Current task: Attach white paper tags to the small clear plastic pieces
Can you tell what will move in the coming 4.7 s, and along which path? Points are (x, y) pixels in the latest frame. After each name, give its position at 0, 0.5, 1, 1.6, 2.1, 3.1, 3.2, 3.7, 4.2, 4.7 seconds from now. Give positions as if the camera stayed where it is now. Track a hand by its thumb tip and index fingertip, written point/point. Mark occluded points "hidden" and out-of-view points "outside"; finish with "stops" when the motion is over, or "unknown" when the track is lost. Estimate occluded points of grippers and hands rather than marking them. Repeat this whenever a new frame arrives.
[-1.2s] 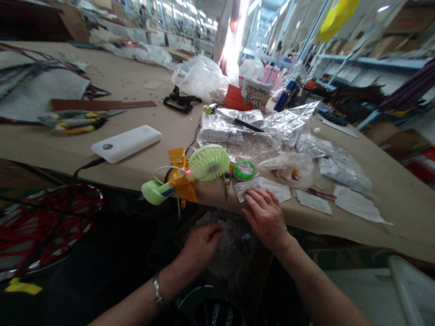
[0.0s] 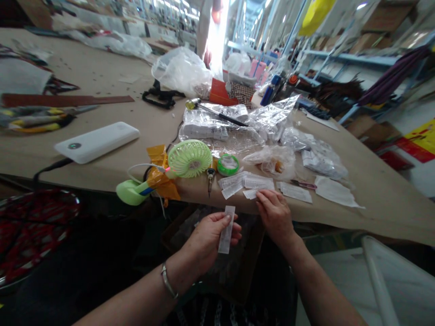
white paper tag set: (226, 230) (230, 232) (232, 232) (229, 236) (227, 236) (226, 243) (227, 245) (225, 247) (216, 244) (207, 237)
white paper tag: (251, 194) (257, 203) (231, 247) hidden hidden hidden hidden hidden hidden hidden
left hand: (234, 216)/(237, 217) (236, 218)/(241, 219) (241, 222)/(243, 222) (237, 223)/(240, 225) (238, 224)/(241, 223) (234, 227)/(239, 234) (236, 229)/(241, 237) (237, 233)/(238, 238) (228, 229)/(228, 235) (218, 224)/(220, 232)
right hand: (259, 202)/(255, 193) (262, 210)/(257, 207) (237, 243)/(229, 242) (292, 208)/(288, 200) (237, 245)/(229, 246) (235, 230)/(230, 214) (234, 235)/(223, 218) (230, 237)/(221, 227) (226, 229)/(221, 211) (216, 217)/(217, 220)

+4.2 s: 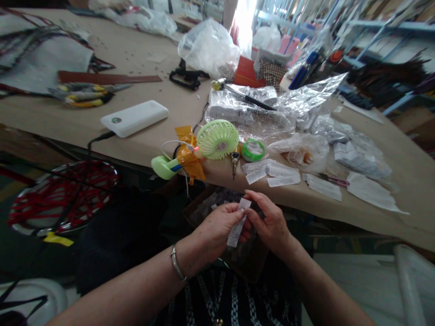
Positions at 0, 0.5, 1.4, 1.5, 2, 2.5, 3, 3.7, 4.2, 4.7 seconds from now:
white paper tag set: (239, 223) (230, 216) (232, 185) (232, 185) (232, 180) (231, 193) hidden hidden hidden hidden
white paper tag set: hidden hidden hidden hidden hidden hidden (254, 175) (257, 175) (254, 206) (252, 214)
left hand: (251, 211)/(251, 217) (241, 205)/(242, 213) (230, 184)/(234, 192) (230, 184)/(235, 191) (230, 182)/(234, 189) (228, 192)/(233, 199) (232, 203)/(238, 205) (255, 199)/(257, 207) (264, 198)/(263, 201) (261, 205)/(263, 207)
right hand: (248, 211)/(244, 193) (239, 199)/(240, 202) (235, 184)/(235, 186) (235, 184)/(234, 186) (235, 182)/(234, 184) (248, 196)/(245, 198) (257, 184)/(252, 181) (263, 183)/(260, 182) (265, 211)/(260, 203) (287, 189)/(282, 185)

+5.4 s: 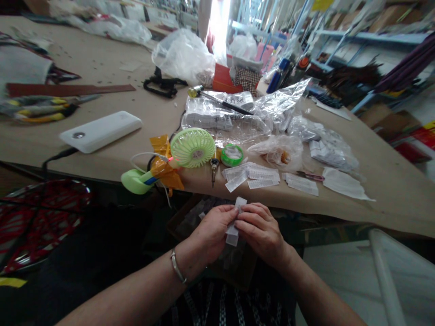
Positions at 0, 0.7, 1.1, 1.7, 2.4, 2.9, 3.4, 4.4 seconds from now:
white paper tag set: (235, 222) (232, 225) (231, 232) (229, 226) (231, 229) (228, 238) (227, 243) (215, 232)
white paper tag: hidden (296, 193) (240, 215) hidden hidden hidden hidden hidden
left hand: (245, 211)/(245, 212) (241, 213)/(242, 216) (243, 213)/(247, 216) (239, 216)/(239, 217) (237, 214)/(243, 220) (241, 225)/(242, 233) (244, 231)/(242, 243) (227, 218)/(228, 229)
right hand: (241, 231)/(234, 228) (301, 199)/(296, 195) (245, 229)/(239, 228) (234, 238)/(225, 240) (243, 214)/(243, 211) (236, 218)/(233, 212) (233, 232)/(228, 228) (225, 213)/(227, 216)

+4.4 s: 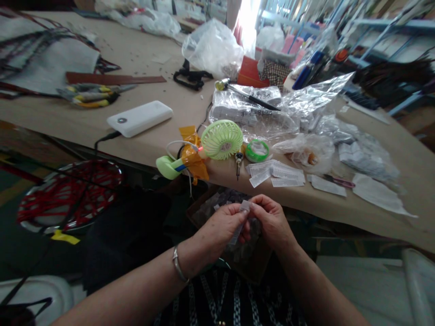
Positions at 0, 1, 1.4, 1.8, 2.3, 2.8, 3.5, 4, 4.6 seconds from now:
white paper tag set: (239, 222) (237, 185) (237, 184) (237, 181) hidden hidden hidden hidden hidden
white paper tag set: hidden hidden hidden hidden (258, 173) (258, 186) (250, 216) (255, 216) (254, 217)
left hand: (253, 211)/(253, 221) (234, 183)/(238, 190) (235, 182)/(238, 189) (234, 180)/(237, 188) (230, 194)/(235, 190) (247, 197)/(251, 204) (257, 202)/(260, 206) (263, 204)/(265, 204) (262, 207)/(266, 208)
right hand: (250, 206)/(251, 209) (240, 185)/(239, 187) (239, 183)/(238, 185) (239, 182)/(238, 183) (260, 188)/(259, 176) (259, 198)/(253, 196) (286, 189)/(282, 184) (255, 224)/(248, 224) (303, 197)/(311, 182)

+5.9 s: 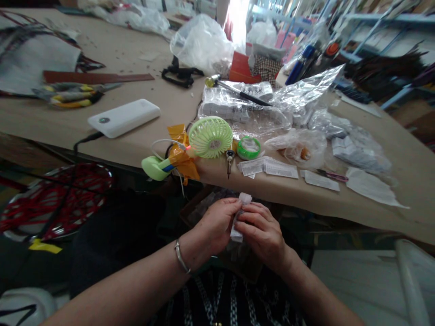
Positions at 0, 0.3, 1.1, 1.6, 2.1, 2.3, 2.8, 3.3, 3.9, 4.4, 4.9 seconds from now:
white paper tag set: (240, 216) (237, 217) (237, 222) (234, 225) (236, 231) (233, 225) (226, 220) (224, 193) (227, 183) stops
left hand: (250, 204)/(251, 206) (248, 204)/(250, 206) (247, 207)/(251, 212) (247, 212)/(247, 219) (250, 220)/(251, 226) (245, 213)/(247, 223) (238, 204)/(240, 215) (229, 196)/(231, 205) (224, 184)/(229, 190) stops
right hand: (243, 229)/(234, 228) (240, 236)/(236, 224) (245, 207)/(243, 199) (243, 208)/(241, 200) (244, 221)/(236, 213) (244, 211)/(238, 195) (241, 201)/(238, 194) (230, 192)/(229, 194) (231, 185)/(230, 187) stops

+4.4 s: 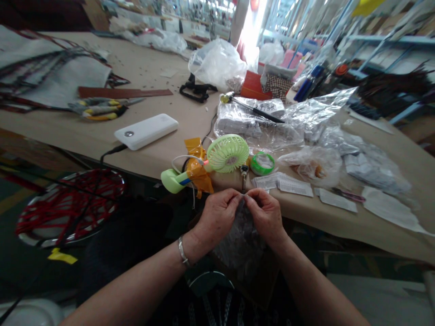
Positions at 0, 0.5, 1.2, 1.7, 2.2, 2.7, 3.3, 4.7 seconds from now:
white paper tag set: hidden hidden (261, 184) (264, 185) (267, 195) (264, 215) (267, 225) (264, 236)
left hand: (240, 197)/(244, 204) (240, 199)/(244, 208) (229, 218)/(233, 222) (239, 223)/(243, 227) (264, 219)/(265, 227) (275, 209)/(275, 209) (276, 214)/(279, 219) (275, 224)/(275, 229)
right hand: (246, 198)/(245, 201) (246, 201)/(245, 204) (267, 170)/(265, 166) (267, 200)/(262, 195) (272, 200)/(267, 200) (273, 232)/(266, 232) (296, 204)/(291, 203) (325, 215)/(325, 202)

